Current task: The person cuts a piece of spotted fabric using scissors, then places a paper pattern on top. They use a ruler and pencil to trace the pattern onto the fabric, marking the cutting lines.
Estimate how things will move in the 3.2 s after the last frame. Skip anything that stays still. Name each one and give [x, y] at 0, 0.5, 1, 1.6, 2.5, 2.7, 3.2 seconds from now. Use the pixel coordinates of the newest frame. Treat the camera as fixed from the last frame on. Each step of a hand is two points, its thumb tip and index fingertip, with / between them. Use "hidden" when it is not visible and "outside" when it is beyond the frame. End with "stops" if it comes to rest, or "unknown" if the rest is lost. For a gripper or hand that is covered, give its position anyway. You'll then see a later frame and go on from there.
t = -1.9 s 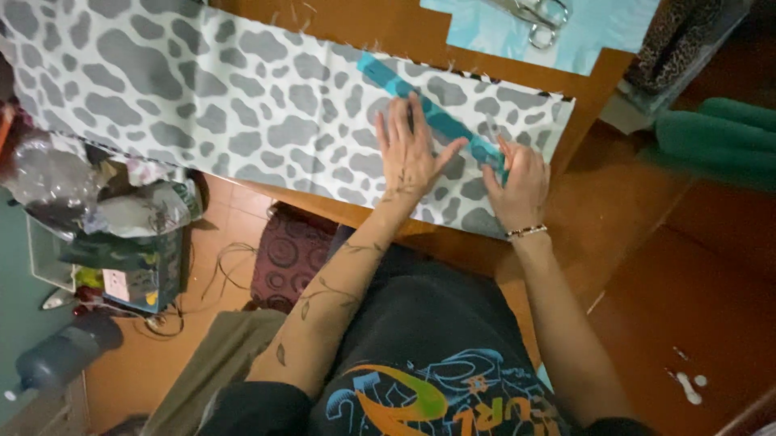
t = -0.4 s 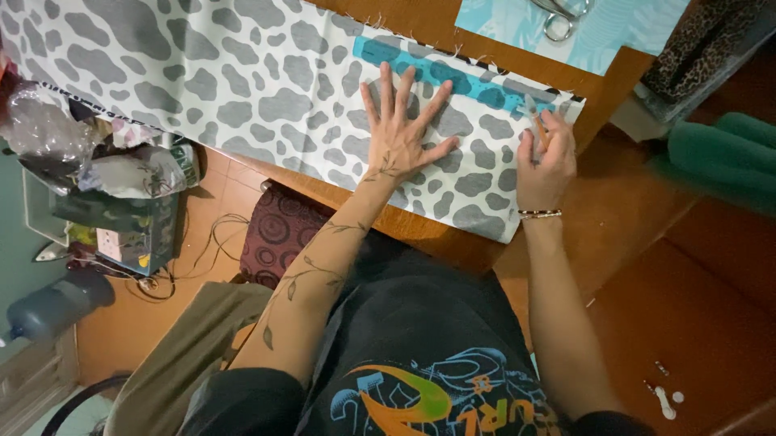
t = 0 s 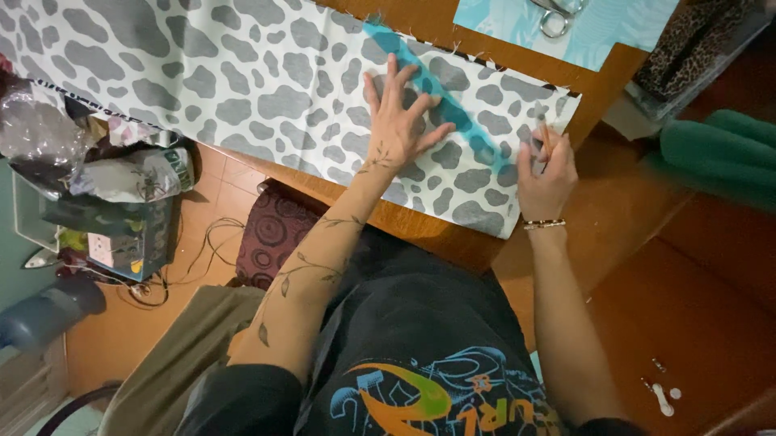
translucent blue ruler: [440, 102] [432, 147] [508, 174] [522, 173] stops
orange pen with clear cap: [544, 133] [540, 130] [579, 138] [602, 189] [600, 236] [598, 239] [592, 202]
left hand: [454, 123]/[435, 101] [427, 189]/[452, 136] [499, 219]/[529, 137] [510, 218]/[538, 132] stops
right hand: [526, 144]/[541, 138] [518, 145]/[543, 132] [544, 150]/[561, 168] [568, 188]/[568, 209] [582, 223]/[558, 221] [576, 220]/[560, 217] [558, 221]/[541, 205]

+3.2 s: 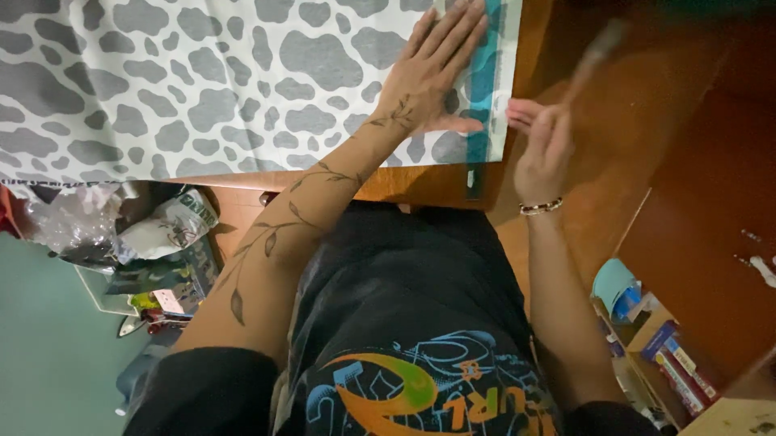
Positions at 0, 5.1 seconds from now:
orange pen with clear cap: [583, 75] [441, 168]
right hand: [547, 116]/[526, 105] [391, 163]/[395, 161]

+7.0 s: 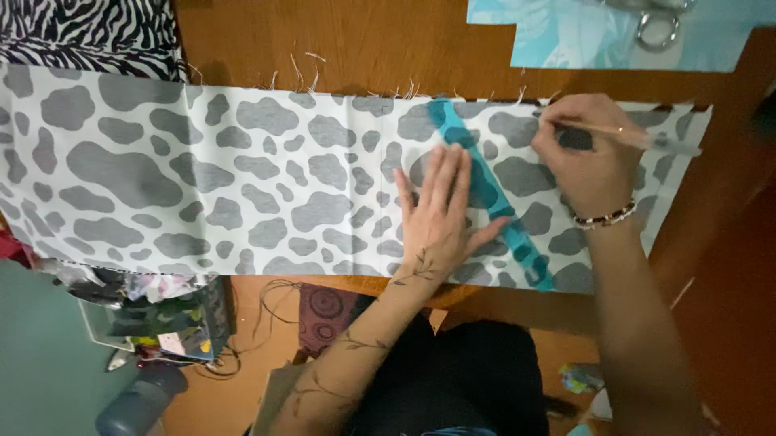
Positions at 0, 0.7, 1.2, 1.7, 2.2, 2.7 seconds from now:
translucent blue ruler: [490, 194] [462, 121] [456, 119] [451, 120] [450, 130] [459, 126]
orange pen with clear cap: [618, 133] [621, 104] [616, 103] [591, 109] [413, 84] [636, 47]
left hand: [511, 214]/[466, 152] [507, 116]/[406, 119] [497, 116]/[402, 119] stops
right hand: [544, 114]/[542, 114] [537, 108]/[537, 114] [534, 107]/[534, 111] [514, 108]/[513, 115] [372, 101]/[380, 106] [547, 95]/[547, 89]

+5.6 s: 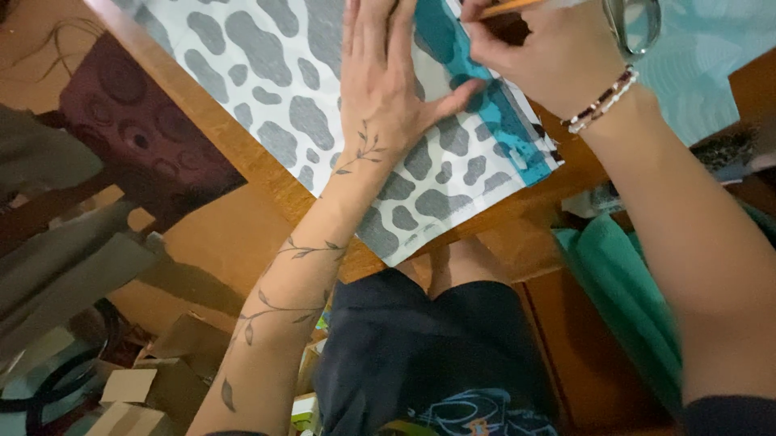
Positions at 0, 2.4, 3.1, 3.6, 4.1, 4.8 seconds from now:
translucent blue ruler: [467, 67] [469, 69] [471, 68] [466, 61] [458, 59] [521, 58]
orange pen with clear cap: [515, 6] [529, 10] [599, 169] [577, 130] hidden hidden
left hand: [483, 74]/outside [483, 73]/outside [494, 72]/outside [492, 68]/outside [463, 66]/outside [405, 155]/[395, 123]
right hand: [475, 21]/[472, 16] [479, 35]/[477, 14] [539, 145]/[533, 141] [532, 137]/[528, 129] unknown

